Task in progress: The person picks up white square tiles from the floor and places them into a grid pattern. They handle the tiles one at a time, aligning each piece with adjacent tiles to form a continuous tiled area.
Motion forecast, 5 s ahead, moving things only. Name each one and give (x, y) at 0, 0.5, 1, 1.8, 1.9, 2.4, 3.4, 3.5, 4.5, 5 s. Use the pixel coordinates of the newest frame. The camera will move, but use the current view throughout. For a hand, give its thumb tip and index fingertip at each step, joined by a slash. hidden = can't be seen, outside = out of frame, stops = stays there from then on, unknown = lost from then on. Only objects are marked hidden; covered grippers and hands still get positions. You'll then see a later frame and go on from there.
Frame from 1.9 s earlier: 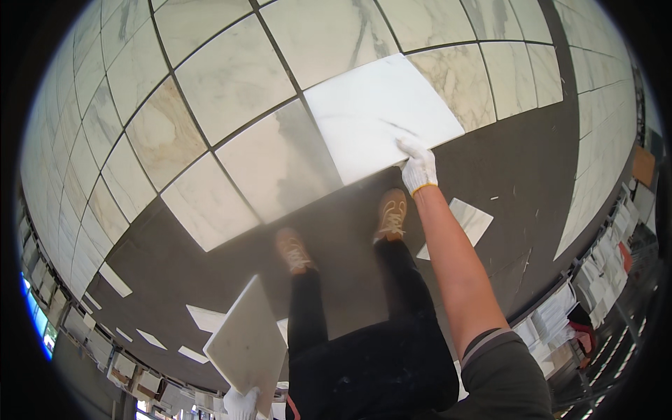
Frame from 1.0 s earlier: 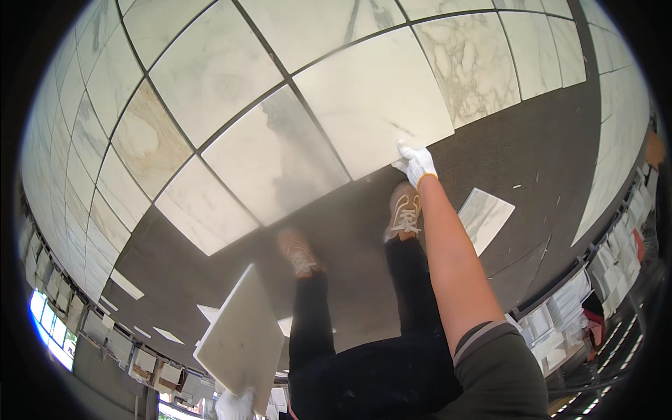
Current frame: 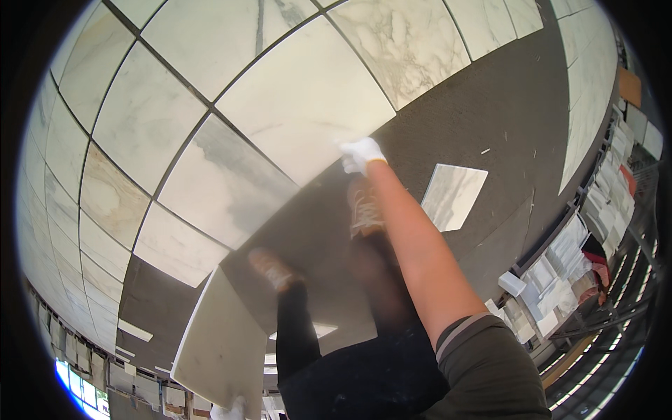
plain cream-white square tile: (220, 344) (221, 346) (232, 349) outside outside outside outside outside outside outside
left hand: (238, 396)/(231, 390) (241, 398)/(237, 393) (250, 397)/(245, 390) outside outside outside outside outside outside outside
right hand: (335, 144)/(340, 150) (348, 162)/(361, 167) (334, 204)/(344, 198) (303, 384)/(294, 344) (283, 406)/(271, 370) outside outside outside outside outside

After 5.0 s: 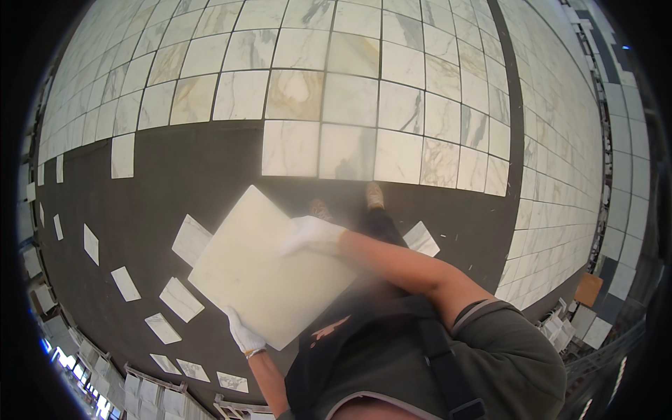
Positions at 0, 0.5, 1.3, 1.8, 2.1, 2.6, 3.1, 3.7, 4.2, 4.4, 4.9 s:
plain cream-white square tile: (268, 268) (275, 261) (274, 259) (287, 260) (303, 248) (336, 220) (386, 175) (433, 189) (420, 210) (402, 216) (333, 234)
left hand: (227, 308)/(239, 295) (227, 300)/(241, 287) (230, 299)/(241, 287) (235, 301)/(246, 288) (252, 287)/(255, 274) (285, 253)/(282, 245) (313, 313)/(305, 308) (324, 331)/(320, 327) (304, 337)/(302, 331) (277, 339)/(276, 333) (205, 339)/(206, 335)
right hand: (287, 253)/(281, 240) (298, 247)/(289, 229) (299, 246)/(289, 228) (309, 242)/(296, 234) (337, 223)/(323, 220) (374, 192)/(359, 186) (407, 172)/(401, 166) (445, 188)/(447, 182) (435, 216)/(439, 207) (417, 223)/(423, 213) (351, 249)/(353, 238)

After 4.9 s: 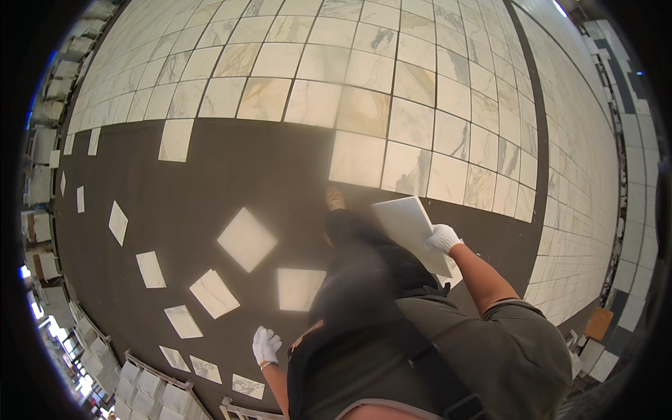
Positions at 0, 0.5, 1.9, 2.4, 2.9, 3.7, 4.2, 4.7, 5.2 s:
plain cream-white square tile: (412, 231) (379, 229) (326, 188) (269, 124) (219, 139) (253, 146) stops
left hand: (263, 329)/(261, 325) (197, 284)/(197, 282) (161, 236)/(165, 237) (153, 158)/(159, 161) (204, 134)/(208, 140) (235, 142)/(233, 149) stops
right hand: (427, 244)/(427, 236) (388, 244)/(389, 235) (341, 196)/(348, 191) (283, 136)/(292, 139) (237, 146)/(249, 145) (271, 147)/(280, 152) stops

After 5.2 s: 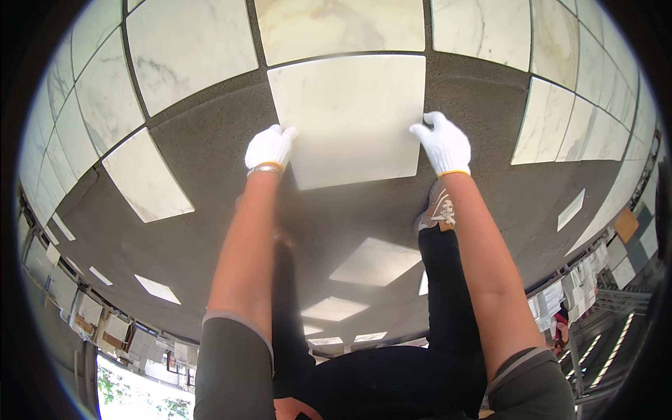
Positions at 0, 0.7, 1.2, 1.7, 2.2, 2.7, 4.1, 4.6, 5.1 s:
plain cream-white square tile: (351, 120) (352, 119) (361, 133) stops
left hand: (293, 131)/(280, 139) (294, 131)/(281, 137) (249, 271)/(250, 271) (248, 386)/(253, 378) (259, 404)/(269, 393) (395, 390)/(403, 380) (361, 396)/(367, 388) (337, 406)/(335, 401) (316, 396)/(314, 390)
right hand: (414, 129)/(430, 120) (405, 131)/(424, 123) (391, 264)/(398, 244) (492, 336)/(490, 319) (519, 357)/(522, 360) outside (163, 398)/(160, 390) (221, 389)/(217, 388) (256, 384)/(255, 381)

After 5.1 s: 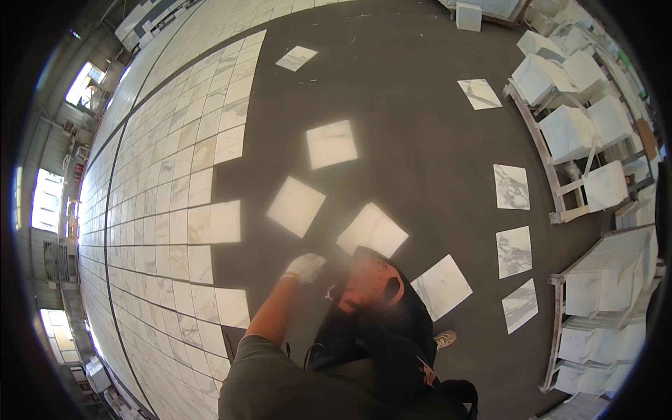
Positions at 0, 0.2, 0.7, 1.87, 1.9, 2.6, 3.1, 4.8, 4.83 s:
white marble tile with grey streaks: (332, 144) (332, 144) (332, 144) (332, 144) (332, 144) (332, 144) (335, 155) (300, 177) (299, 177)
left hand: (323, 266)/(321, 266) (333, 303)/(330, 301) (322, 316)/(321, 313) (283, 182)/(289, 186) (284, 179)/(291, 182) (335, 169)/(342, 178) (349, 168)/(355, 179) (318, 197)/(325, 204) (318, 199)/(325, 206)
right hand: (443, 372)/(441, 370) (491, 364)/(491, 361) (491, 336)/(491, 334) (385, 79)/(384, 80) (382, 79)/(382, 79) (346, 119)/(344, 118) (348, 131)/(344, 127) (313, 156)/(321, 156) (310, 155)/(318, 156)

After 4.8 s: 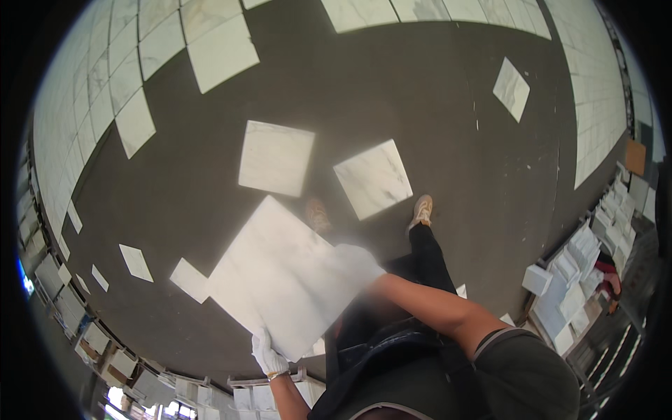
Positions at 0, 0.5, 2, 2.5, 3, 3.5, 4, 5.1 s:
white marble tile with grey streaks: (286, 275) (292, 146) (287, 27) stops
left hand: (262, 330)/(261, 322) (243, 203)/(249, 205) (259, 45)/(255, 54) (262, 47)/(257, 56) (259, 51)/(252, 57) (267, 57)/(257, 58) (264, 151)/(263, 158) (302, 189)/(300, 188)
right hand: (325, 267)/(332, 262) (366, 125)/(378, 139) (320, 23)/(324, 29) (320, 27)/(330, 36) (319, 27)/(332, 34) (332, 25)/(346, 30) (367, 49)/(382, 55) outside

